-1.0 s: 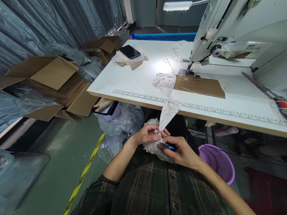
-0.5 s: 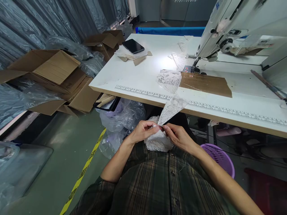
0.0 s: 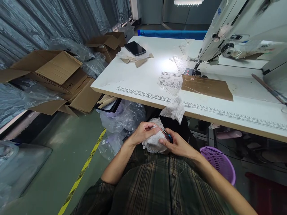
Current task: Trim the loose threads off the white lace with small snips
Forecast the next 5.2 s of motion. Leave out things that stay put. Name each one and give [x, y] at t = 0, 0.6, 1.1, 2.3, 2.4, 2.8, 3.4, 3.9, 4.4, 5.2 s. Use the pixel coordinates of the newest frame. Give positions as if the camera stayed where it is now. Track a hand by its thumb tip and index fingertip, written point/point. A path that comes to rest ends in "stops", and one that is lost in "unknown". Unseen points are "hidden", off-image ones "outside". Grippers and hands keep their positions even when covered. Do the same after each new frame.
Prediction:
small blue thread snips: [168, 136] [181, 123] [175, 145] [170, 133] [170, 137] [177, 135] [183, 129] [180, 122] [174, 123] [170, 126]
thick stack of white lace pieces: [155, 139] [159, 140] [157, 144] [157, 140] [157, 140] [158, 138] [145, 127] [129, 75] stops
chain of white lace pieces: [172, 94] [174, 93] [166, 96] [166, 93] [166, 93] [166, 93] [166, 93] [166, 93] [166, 98] [169, 92]
left hand: [161, 131]/[162, 132] [172, 132]/[169, 134] [164, 134]/[173, 134] [164, 131]/[164, 133] [163, 129]/[164, 130] [160, 137]/[155, 123] [144, 124]/[140, 114] [135, 69]/[130, 65] [145, 100]/[144, 99] [167, 126]/[164, 125]
right hand: [160, 139]/[163, 140] [169, 124]/[173, 120] [163, 147]/[161, 148] [161, 135]/[165, 137] [161, 140]/[165, 140] [170, 134]/[171, 136] [176, 128]/[175, 131] [171, 119]/[169, 120] [168, 123]/[167, 127] [172, 122]/[168, 132]

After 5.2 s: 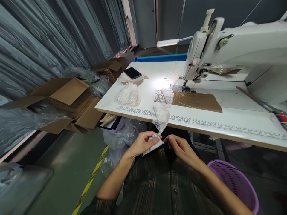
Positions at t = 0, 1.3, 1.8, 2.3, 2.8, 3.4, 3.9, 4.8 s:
small blue thread snips: [166, 140] [179, 139] [171, 150] [168, 136] [166, 133] [168, 145] [172, 135] [164, 132]
chain of white lace pieces: [163, 108] [163, 106] [160, 116] [163, 107] [162, 106] [162, 106] [161, 108] [165, 101]
small stack of white lace pieces: [154, 144] [157, 151] [153, 149] [154, 145] [154, 144] [156, 147] [156, 148] [155, 145]
left hand: [162, 141]/[161, 140] [162, 144]/[163, 145] [146, 133]/[162, 133] [162, 135]/[161, 135] [161, 135]/[161, 137] [160, 137]/[161, 137] [156, 141]/[161, 134] [160, 133]/[162, 135]
right hand: [168, 137]/[166, 147] [169, 137]/[169, 139] [160, 150]/[161, 156] [168, 135]/[165, 143] [165, 130]/[166, 142] [160, 147]/[164, 148] [161, 133]/[160, 138] [165, 128]/[163, 138]

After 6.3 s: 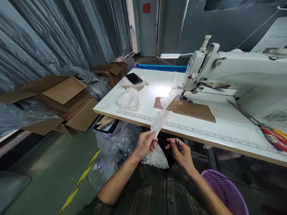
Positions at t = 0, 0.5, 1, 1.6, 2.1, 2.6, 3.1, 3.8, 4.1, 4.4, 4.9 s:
small blue thread snips: [178, 146] [171, 150] [164, 150] [159, 147] [166, 155] [176, 144] [172, 164] [161, 142] [161, 146] [167, 152] [179, 146]
chain of white lace pieces: [163, 112] [166, 109] [163, 115] [164, 113] [164, 113] [164, 118] [164, 116] [164, 113] [164, 113] [164, 113] [165, 116]
small stack of white lace pieces: [156, 157] [158, 153] [157, 156] [154, 156] [154, 161] [161, 162] [157, 165] [157, 157] [157, 158] [155, 158] [163, 160]
left hand: [158, 134]/[157, 144] [156, 146]/[155, 147] [161, 152]/[160, 152] [158, 149]/[157, 152] [158, 146]/[158, 146] [166, 153]/[164, 159] [161, 150]/[168, 145] [161, 148]/[162, 150] [161, 148]/[160, 152] [161, 148]/[161, 149] [168, 148]/[165, 153]
right hand: [170, 141]/[166, 142] [161, 149]/[161, 153] [166, 149]/[164, 158] [160, 146]/[161, 155] [157, 157]/[163, 158] [165, 144]/[170, 145] [161, 164]/[159, 166] [162, 143]/[164, 154] [162, 145]/[166, 156] [161, 153]/[164, 158] [171, 144]/[171, 146]

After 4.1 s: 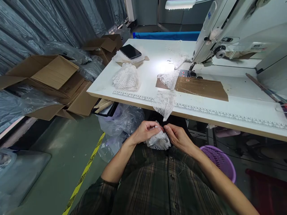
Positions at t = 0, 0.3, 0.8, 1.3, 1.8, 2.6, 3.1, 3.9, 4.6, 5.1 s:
small blue thread snips: [163, 128] [169, 133] [183, 128] [173, 135] [173, 123] [162, 124] [168, 134] [179, 133] [161, 124] [159, 125]
chain of white lace pieces: [166, 93] [166, 93] [168, 95] [172, 87] [168, 90] [167, 92] [167, 92] [174, 86] [168, 92] [168, 92]
small stack of white lace pieces: [158, 139] [157, 140] [165, 141] [161, 136] [162, 136] [158, 136] [158, 140] [162, 137] [158, 139] [157, 140]
left hand: [163, 130]/[162, 133] [163, 130]/[163, 131] [171, 129]/[167, 135] [157, 119]/[165, 117] [166, 127]/[163, 127] [161, 126]/[161, 131] [162, 128]/[161, 128] [168, 131]/[166, 124] [162, 128]/[162, 130] [161, 129]/[158, 134]
right hand: [164, 127]/[168, 137] [163, 135]/[165, 139] [174, 125]/[174, 127] [163, 135]/[161, 137] [170, 124]/[167, 128] [163, 125]/[165, 134] [161, 137]/[165, 137] [167, 132]/[166, 134] [161, 124]/[165, 132] [160, 127]/[166, 135]

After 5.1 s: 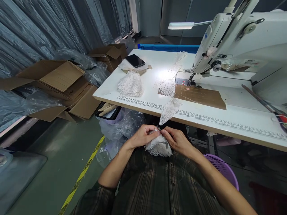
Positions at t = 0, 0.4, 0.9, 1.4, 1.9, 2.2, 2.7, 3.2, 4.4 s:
small blue thread snips: [160, 130] [170, 141] [182, 135] [173, 152] [163, 131] [164, 134] [168, 140] [176, 127] [164, 125]
chain of white lace pieces: [169, 99] [169, 99] [171, 106] [164, 103] [164, 101] [164, 99] [164, 99] [164, 100] [171, 95]
small stack of white lace pieces: [158, 145] [157, 148] [162, 147] [159, 154] [158, 147] [158, 146] [157, 146] [159, 146] [158, 143]
left hand: [163, 134]/[160, 139] [163, 138]/[162, 130] [171, 147]/[168, 151] [166, 141]/[171, 140] [163, 136]/[162, 138] [161, 134]/[161, 138] [162, 134]/[162, 138] [162, 141]/[161, 130] [162, 128]/[162, 130]
right hand: [162, 132]/[167, 140] [162, 144]/[166, 145] [171, 135]/[174, 137] [163, 152]/[163, 157] [164, 131]/[166, 141] [164, 132]/[164, 140] [160, 141]/[163, 144] [166, 125]/[164, 127] [164, 126]/[164, 133]

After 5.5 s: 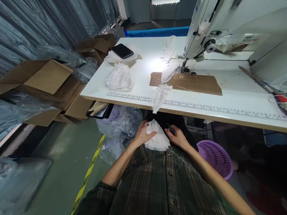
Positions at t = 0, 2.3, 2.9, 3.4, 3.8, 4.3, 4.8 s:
small blue thread snips: [171, 130] [168, 129] [170, 135] [159, 128] [157, 128] [161, 133] [172, 133]
chain of white lace pieces: [164, 87] [172, 86] [166, 94] [166, 92] [166, 92] [166, 92] [166, 95]
small stack of white lace pieces: [157, 137] [118, 73] stops
white lace piece: hidden [162, 132] [155, 136] [151, 138] [149, 136] [149, 138] [151, 139]
right hand: [165, 130]/[169, 134] [161, 130]/[161, 134] [163, 137]/[158, 136] [160, 126]/[162, 137] [157, 126]/[160, 136] [154, 134]/[158, 138] [164, 132]/[165, 132]

